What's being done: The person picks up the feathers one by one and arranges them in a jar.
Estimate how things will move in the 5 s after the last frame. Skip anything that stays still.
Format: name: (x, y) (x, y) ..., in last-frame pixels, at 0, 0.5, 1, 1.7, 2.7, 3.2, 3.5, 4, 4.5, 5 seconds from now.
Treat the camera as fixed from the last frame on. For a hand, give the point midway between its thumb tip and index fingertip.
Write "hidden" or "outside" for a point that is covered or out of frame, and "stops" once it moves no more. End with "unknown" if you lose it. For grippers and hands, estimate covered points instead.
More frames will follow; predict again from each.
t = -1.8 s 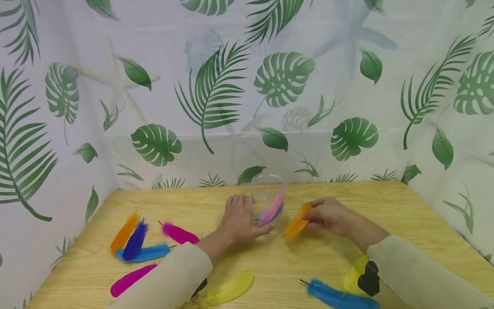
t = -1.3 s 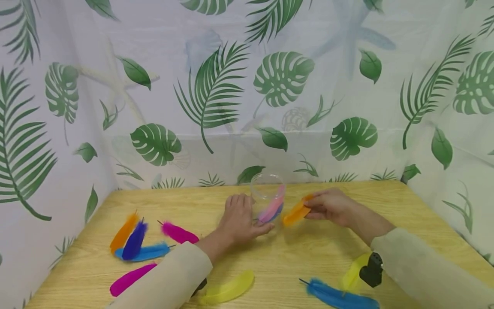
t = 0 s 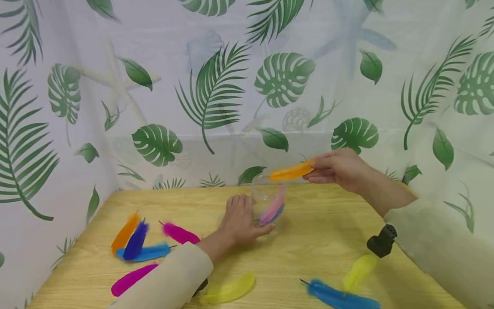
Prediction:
orange feather: (292, 173) (291, 173) (291, 173) (270, 208) stops
right hand: (312, 162) (311, 161) (311, 160) (309, 163) (315, 193) (325, 197) (329, 199) (339, 207) (348, 213) (357, 229)

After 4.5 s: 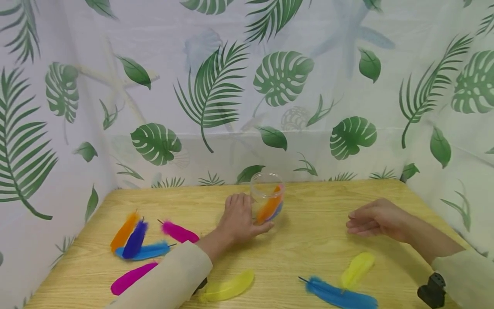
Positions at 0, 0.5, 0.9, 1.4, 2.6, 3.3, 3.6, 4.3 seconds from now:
yellow feather: (357, 270) (357, 270) (357, 270) (357, 270) (363, 275) (366, 278) (364, 275) (355, 258)
right hand: (346, 211) (356, 227) (361, 240) (367, 249) (365, 245) (364, 245) (362, 241) (351, 221)

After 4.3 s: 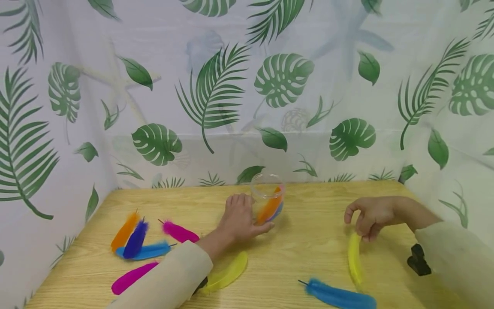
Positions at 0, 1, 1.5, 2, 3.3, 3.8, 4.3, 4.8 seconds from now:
yellow feather: (354, 257) (325, 206) (317, 187) (314, 168) (286, 174) (272, 212) stops
right hand: (351, 222) (341, 188) (340, 176) (339, 161) (313, 160) (316, 164) (306, 167) (300, 165)

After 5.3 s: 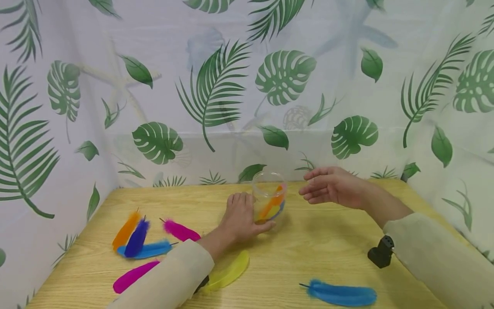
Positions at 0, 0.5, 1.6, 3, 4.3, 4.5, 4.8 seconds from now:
light blue feather: (341, 294) (341, 294) (341, 294) (327, 288) (318, 276) (318, 272) (314, 264)
right hand: (309, 180) (310, 209) (315, 256) (307, 248) (307, 248) (306, 245) (305, 244)

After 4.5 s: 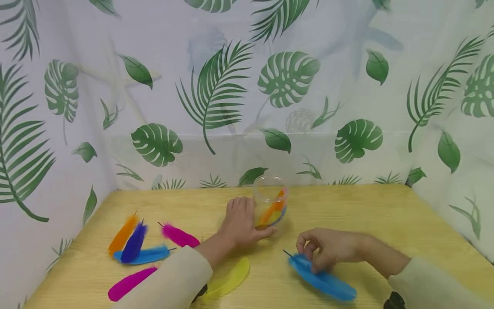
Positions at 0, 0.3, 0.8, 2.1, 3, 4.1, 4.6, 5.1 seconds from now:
light blue feather: (321, 280) (317, 271) (323, 278) (312, 265) (312, 228) (301, 190) (296, 184) (270, 212)
right hand: (309, 252) (308, 250) (308, 255) (303, 243) (308, 211) (303, 178) (301, 173) (310, 160)

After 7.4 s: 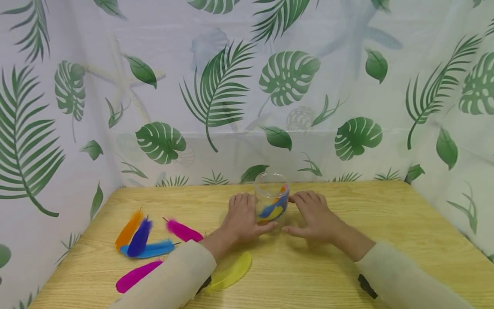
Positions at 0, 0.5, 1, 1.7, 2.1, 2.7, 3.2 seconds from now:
left hand: (272, 209) (272, 208) (270, 208) (258, 219) (249, 231) (252, 228) (248, 238)
right hand: (291, 207) (282, 203) (277, 203) stops

